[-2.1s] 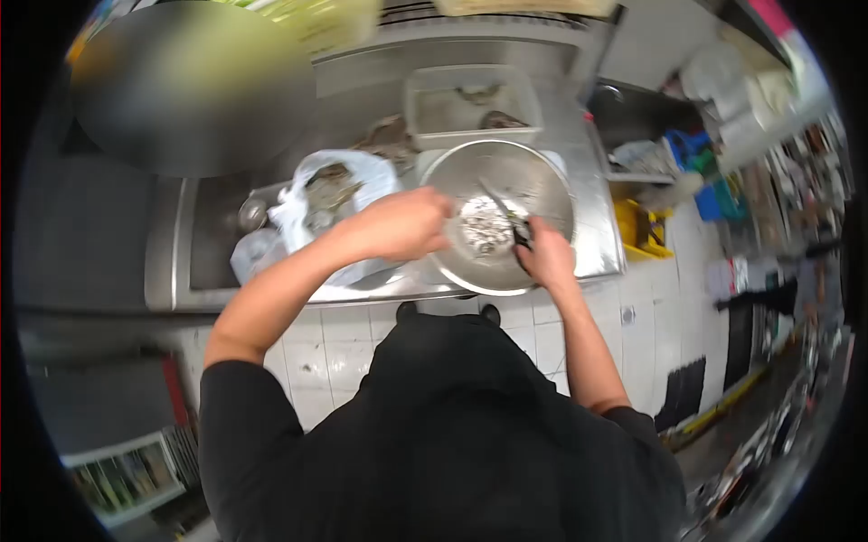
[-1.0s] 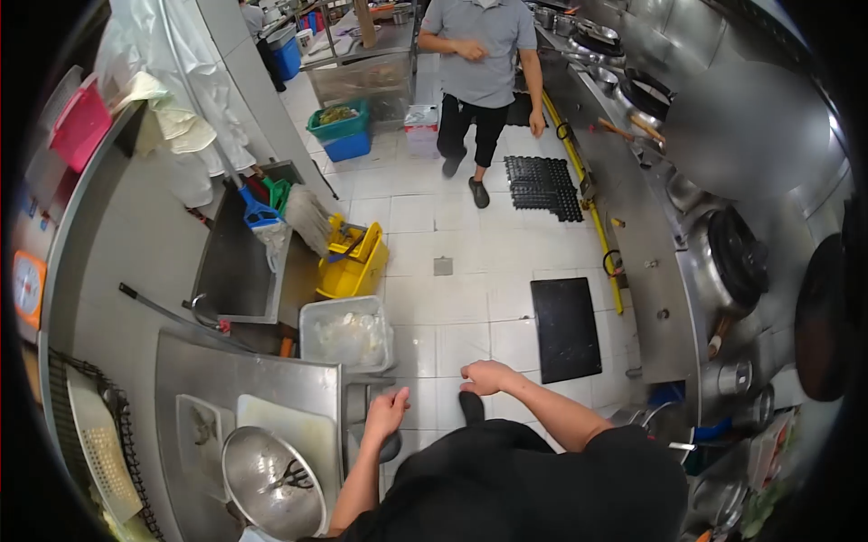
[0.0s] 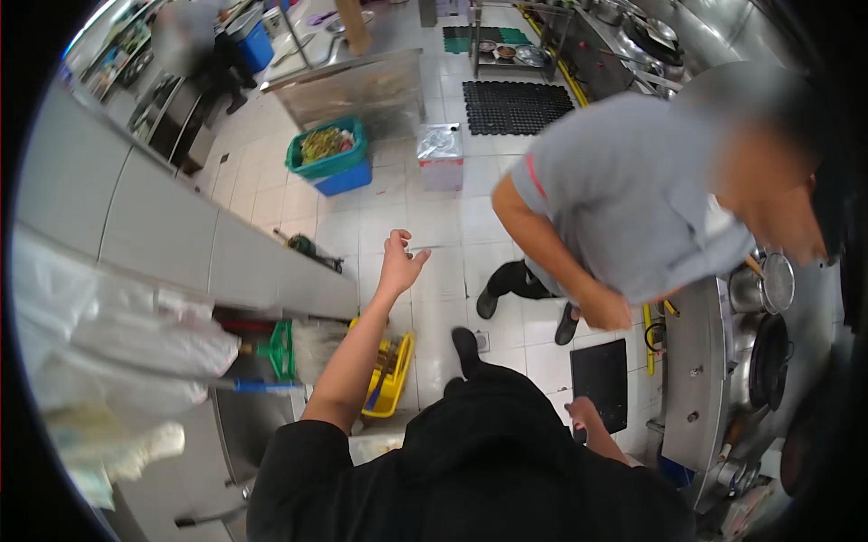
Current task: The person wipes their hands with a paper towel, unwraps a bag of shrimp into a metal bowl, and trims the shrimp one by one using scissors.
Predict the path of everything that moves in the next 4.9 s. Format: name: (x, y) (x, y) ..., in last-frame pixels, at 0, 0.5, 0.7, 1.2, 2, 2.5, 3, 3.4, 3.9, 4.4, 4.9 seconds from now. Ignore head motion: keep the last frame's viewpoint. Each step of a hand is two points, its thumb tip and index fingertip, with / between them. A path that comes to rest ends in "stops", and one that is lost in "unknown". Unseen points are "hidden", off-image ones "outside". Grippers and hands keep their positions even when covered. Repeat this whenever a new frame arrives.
beige cloth towel: (353, 24) (353, 24) (340, 6) (338, 15) (334, 12) (354, 3) (350, 8) (354, 2) (344, 2) stops
left hand: (428, 252)/(407, 236) (392, 70)/(368, 68) outside/(339, 3) outside outside outside outside outside (465, 37)/(473, 41) (547, 75)/(550, 73) (533, 85)/(538, 87)
right hand: (564, 406)/(569, 415) (532, 259)/(535, 264) (510, 137)/(513, 141) outside outside outside outside outside outside outside outside

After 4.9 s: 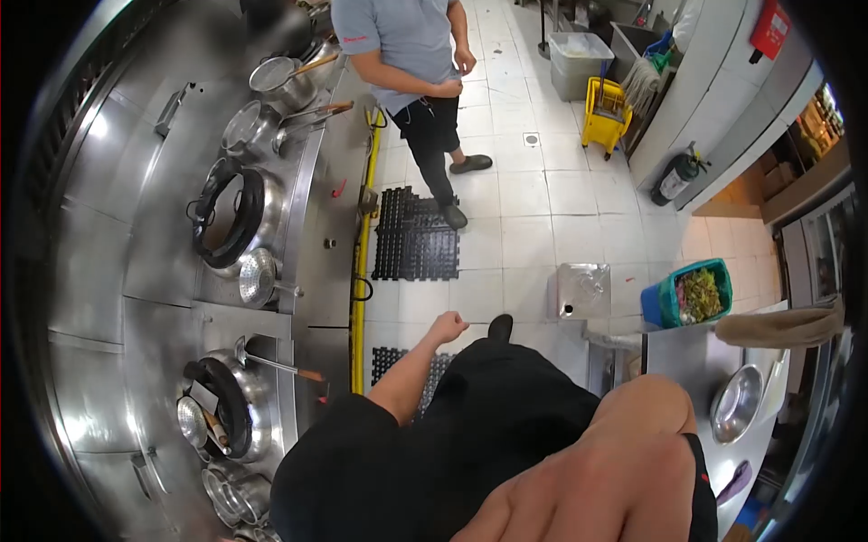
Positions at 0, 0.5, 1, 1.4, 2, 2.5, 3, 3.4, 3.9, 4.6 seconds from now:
white paper towel: hidden hidden hidden (643, 528) (601, 541) (657, 531) (684, 523) (748, 409) (729, 449) hidden
left hand: (466, 323)/(457, 325) (440, 352)/(440, 350) (455, 348)/(447, 350) (455, 355)/(448, 359) (496, 343)/(490, 339) (492, 344)/(482, 343) (484, 345)/(473, 344) (589, 325)/(590, 328) (731, 432)/(735, 425) (687, 393)/(682, 392)
right hand: outside outside outside (674, 541)/outside unknown

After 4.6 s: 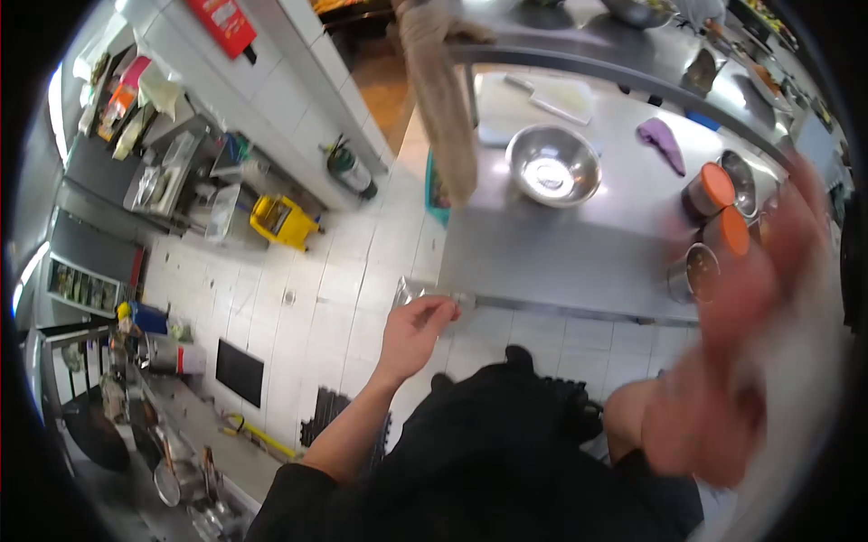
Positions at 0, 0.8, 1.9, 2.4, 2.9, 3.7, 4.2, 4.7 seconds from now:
white paper towel: (787, 406) (313, 525) hidden hidden hidden (389, 517) (291, 366) (272, 319)
left hand: (448, 308)/(454, 306) (130, 383)/(131, 350) unknown
right hand: (758, 365)/(764, 271) (305, 520)/(289, 446) unknown

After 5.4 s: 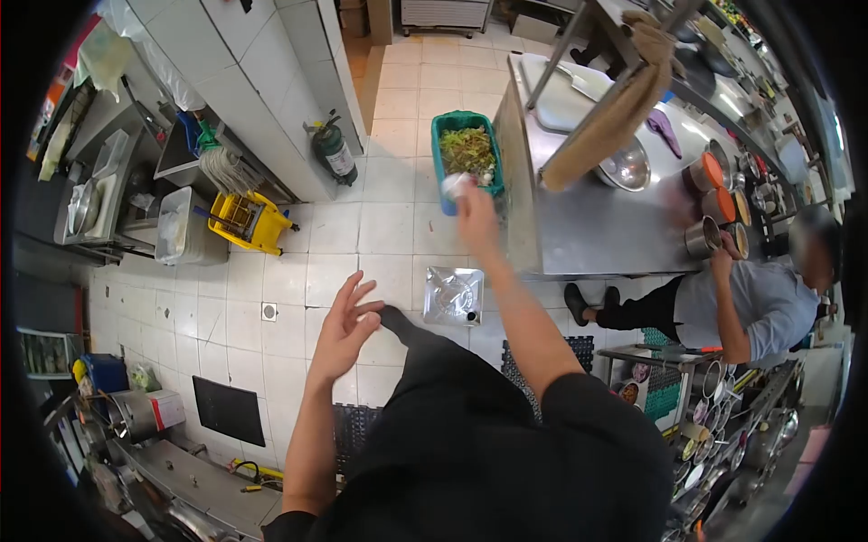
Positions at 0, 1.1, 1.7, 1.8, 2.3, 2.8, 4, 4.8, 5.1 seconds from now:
steel mixing bowl: hidden hidden hidden hidden hidden hidden hidden (54, 259) (56, 217)
left hand: (371, 313)/(368, 285) (224, 376)/(236, 390) (144, 332)/(150, 337) (162, 350)/(169, 357) (129, 348)/(135, 354) (114, 326)/(117, 330) (118, 325)/(122, 330) (62, 286)/(65, 283) (54, 235)/(58, 234)
right hand: (458, 216)/(458, 203) (231, 241)/(238, 235) (175, 250)/(182, 246) (157, 253)/(163, 248) (109, 280)/(112, 278) (108, 260)/(110, 259) (109, 238)/(111, 234) (58, 267)/(56, 264) (65, 235)/(63, 227)

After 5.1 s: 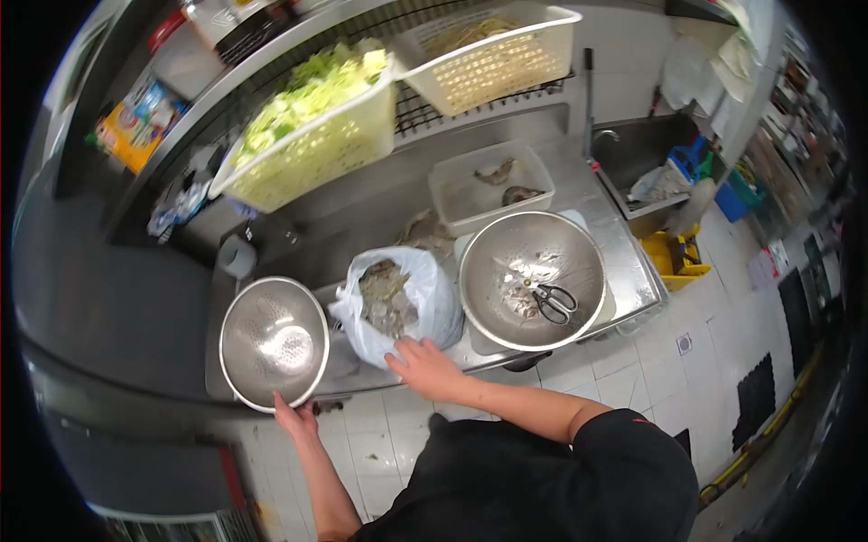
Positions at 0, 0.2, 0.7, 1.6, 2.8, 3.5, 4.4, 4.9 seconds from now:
steel mixing bowl: (274, 344) (302, 263) (352, 226) (358, 244) (328, 253) stops
white plastic shrimp bag: (396, 304) (398, 302) (402, 305) (404, 339) (405, 341) (397, 345) (366, 243) (389, 256)
left hand: (274, 391)/(279, 386) (282, 299)/(293, 298) (330, 252)/(339, 251) (343, 273)/(345, 266) (367, 377)/(371, 370) (347, 354)/(350, 355) (256, 202)/(262, 206) (324, 219)/(328, 229)
right hand: (407, 379)/(391, 359) (397, 368)/(388, 351) (386, 366)/(387, 360) (402, 409)/(411, 408) (428, 347)/(429, 339) (448, 304)/(441, 315) (419, 167)/(409, 170) (407, 187)/(407, 187)

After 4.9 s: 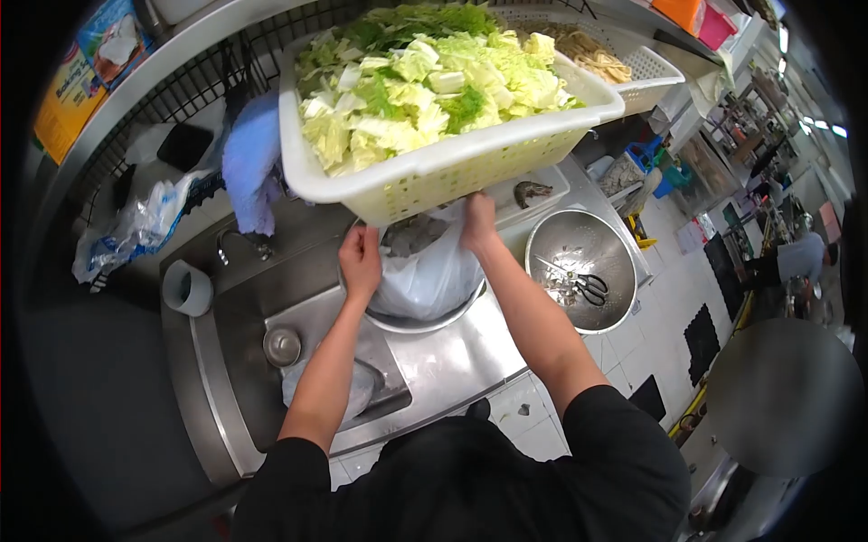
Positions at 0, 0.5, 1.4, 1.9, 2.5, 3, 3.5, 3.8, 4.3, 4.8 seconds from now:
steel mixing bowl: (414, 291) (414, 291) (461, 299) (467, 330) (471, 317) (468, 329) (476, 326) (476, 331) (474, 330) (463, 321)
white plastic shrimp bag: (423, 264) (428, 258) (447, 286) (439, 293) (446, 299) (457, 310) (453, 306) (461, 304) (466, 315) (454, 308)
left hand: (371, 227)/(374, 240) (455, 304)/(452, 298) (449, 288)/(434, 283) (428, 266)/(412, 262) (462, 337)/(454, 329) (470, 343)/(469, 340) (484, 338)/(461, 338) (480, 332)/(460, 333) (475, 334)/(465, 338) (468, 319)/(464, 314)
right hand: (468, 185)/(459, 185) (482, 284)/(484, 282) (476, 300)/(466, 307) (483, 317)/(473, 322) (476, 329)/(467, 332) (474, 330)/(468, 333) (474, 336)/(465, 334) (475, 329)/(466, 333) (476, 330)/(467, 335) (467, 331)/(460, 334)

